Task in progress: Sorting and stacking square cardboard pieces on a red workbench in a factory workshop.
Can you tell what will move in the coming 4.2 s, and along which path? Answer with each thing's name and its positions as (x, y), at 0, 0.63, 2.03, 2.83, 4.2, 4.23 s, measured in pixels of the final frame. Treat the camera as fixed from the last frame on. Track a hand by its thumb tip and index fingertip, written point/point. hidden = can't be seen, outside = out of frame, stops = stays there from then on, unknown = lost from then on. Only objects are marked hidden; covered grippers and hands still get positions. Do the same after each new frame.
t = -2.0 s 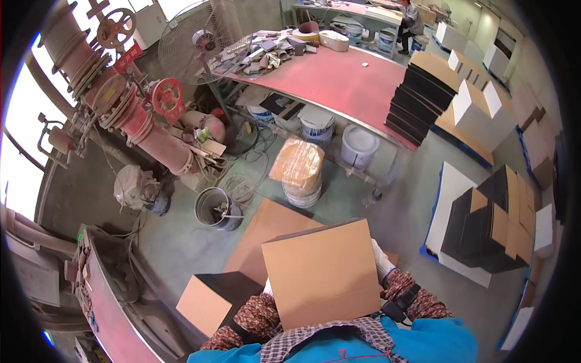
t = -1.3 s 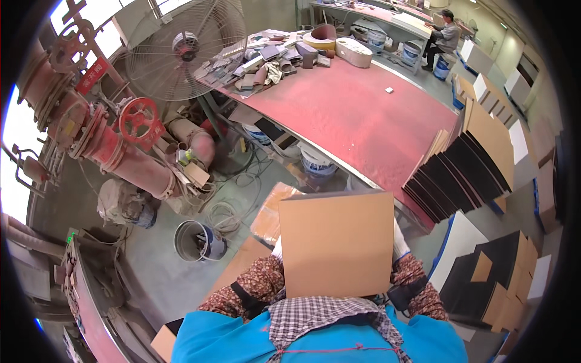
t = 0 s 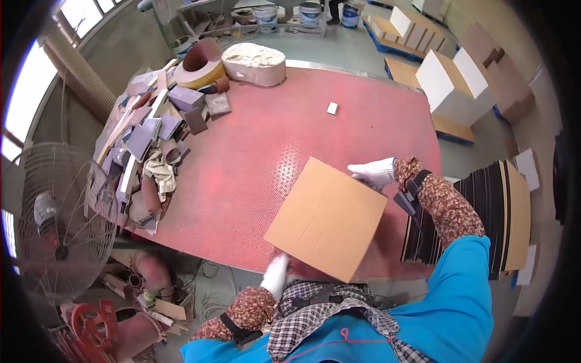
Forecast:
stack of square brown boards with black edges: (325, 222) (323, 220) (362, 252) (357, 229) (344, 243) (344, 243)
square brown grooved board: (327, 219) (324, 217) (367, 253) (360, 225) (346, 242) (346, 242)
small white sanding block: (332, 108) (332, 108) hidden hidden (299, 294) (302, 296)
left hand: (282, 254)/(291, 257) (279, 205)/(290, 207) (328, 128)/(325, 120) (304, 231)/(305, 228) (296, 293)/(300, 281) (298, 295)/(302, 279)
right hand: (348, 175)/(348, 193) (404, 213)/(387, 213) (406, 258)/(393, 256) (377, 245)/(379, 234) (337, 295)/(331, 291) (332, 297)/(326, 290)

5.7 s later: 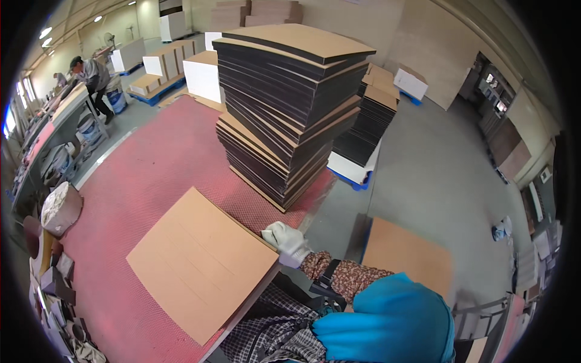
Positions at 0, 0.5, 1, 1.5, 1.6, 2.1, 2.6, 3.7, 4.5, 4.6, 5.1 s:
square brown grooved board: (201, 263) (201, 263) (201, 263) (201, 263) (201, 263) (201, 263) (201, 263) (202, 249) stops
small white sanding block: (268, 236) (275, 235) hidden hidden hidden hidden (298, 200) (279, 216) (271, 232) (269, 235) (264, 238)
left hand: (210, 349)/(211, 350) (228, 361)/(229, 362) outside outside outside outside outside (191, 306)/(190, 295) (156, 255)/(140, 244) (159, 256)/(140, 244) (171, 264)/(147, 251)
right hand: (267, 236)/(270, 232) (269, 239)/(274, 231) (308, 221)/(306, 208) (301, 213)/(300, 203) (299, 213)/(298, 204) (293, 213)/(291, 207) (281, 207)/(283, 204) (278, 215)/(277, 213) (266, 233)/(273, 226) (265, 237)/(272, 229) (265, 243)/(261, 232)

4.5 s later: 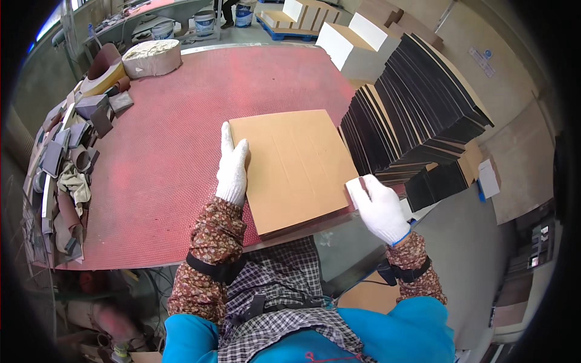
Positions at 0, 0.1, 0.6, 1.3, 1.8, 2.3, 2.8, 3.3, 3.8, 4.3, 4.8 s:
small white sanding block: (355, 191) (351, 193) (347, 191) (312, 123) (314, 122) (347, 189) (314, 123) (337, 196) (304, 136) (323, 173) (316, 196)
left hand: (243, 142)/(226, 127) (245, 146)/(228, 126) (251, 158)/(230, 136) (254, 160)/(232, 137) (256, 161)/(235, 138) (254, 158)/(232, 137) (256, 159)/(235, 137) (255, 157)/(233, 135) (255, 161)/(232, 137) (258, 155)/(235, 135) unknown
right hand: (353, 188)/(357, 188) (350, 191)/(355, 190) (346, 196)/(347, 186) (311, 121)/(322, 125) (311, 120)/(321, 123) (344, 186)/(351, 188) (313, 119)/(323, 126) (340, 204)/(340, 195) (302, 133)/(315, 139) (321, 169)/(333, 175) (311, 199)/(323, 199)

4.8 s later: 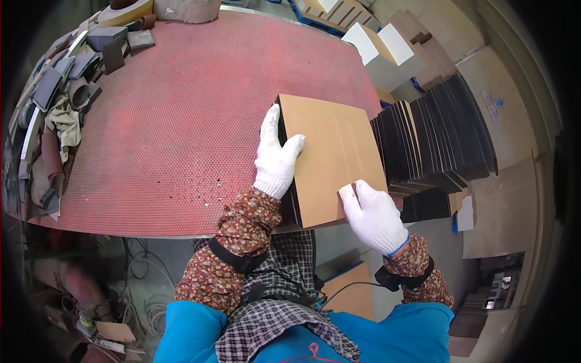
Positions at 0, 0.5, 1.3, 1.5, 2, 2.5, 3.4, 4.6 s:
square brown grooved board: (330, 158) (330, 158) (330, 158) (331, 158) (231, 136) (138, 150) stops
small white sanding block: (348, 193) (328, 114) (377, 181) (378, 178) (302, 181) (309, 209) (368, 187) (368, 200)
right hand: (344, 195)/(351, 198) (328, 112)/(336, 120) (375, 190)/(377, 185) (381, 174)/(380, 178) (300, 174)/(303, 166) (310, 204)/(304, 205) (368, 193)/(370, 186) (366, 197)/(373, 202)

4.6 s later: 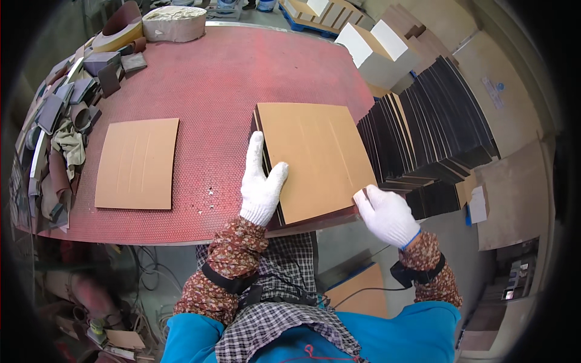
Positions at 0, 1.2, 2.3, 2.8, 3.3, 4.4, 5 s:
square brown grooved board: (315, 159) (315, 159) (315, 159) (315, 159) (312, 156) (136, 164) (136, 164)
small white sanding block: (360, 198) (342, 175) (310, 117) (344, 200) (369, 186) (172, 194) (174, 210)
left hand: (282, 166)/(257, 135) (283, 167)/(258, 134) (288, 169)/(262, 136) (287, 169)/(263, 142) (278, 191)/(262, 172) (109, 188)/(101, 181) (100, 188)/(93, 179)
right hand: (357, 195)/(367, 199) (341, 169)/(350, 176) (310, 116)/(318, 121) (346, 202)/(353, 204) (372, 178)/(371, 184) (169, 190)/(174, 189) (184, 221)/(178, 208)

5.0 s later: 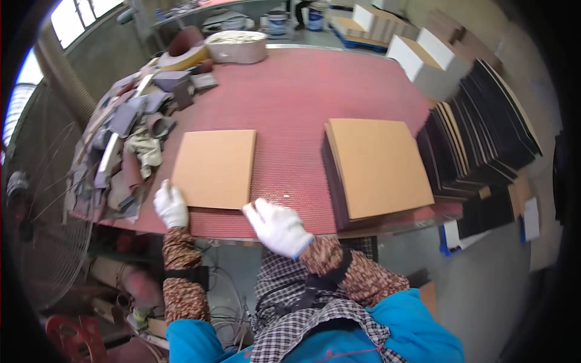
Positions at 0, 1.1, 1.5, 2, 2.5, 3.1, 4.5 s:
small white sanding block: (250, 211) (406, 170) (393, 134) (409, 210) (386, 148) (405, 196) (394, 206)
left hand: (173, 190)/(167, 181) (350, 162)/(327, 139) (349, 161)/(326, 139) (350, 160)/(326, 139) (350, 164)/(325, 141) (353, 158)/(328, 136) (355, 158)/(330, 138)
right hand: (259, 221)/(254, 209) (406, 171)/(411, 175) (395, 134)/(401, 138) (411, 211)/(415, 211) (386, 146)/(394, 151) (402, 196)/(411, 197) (394, 205)/(401, 206)

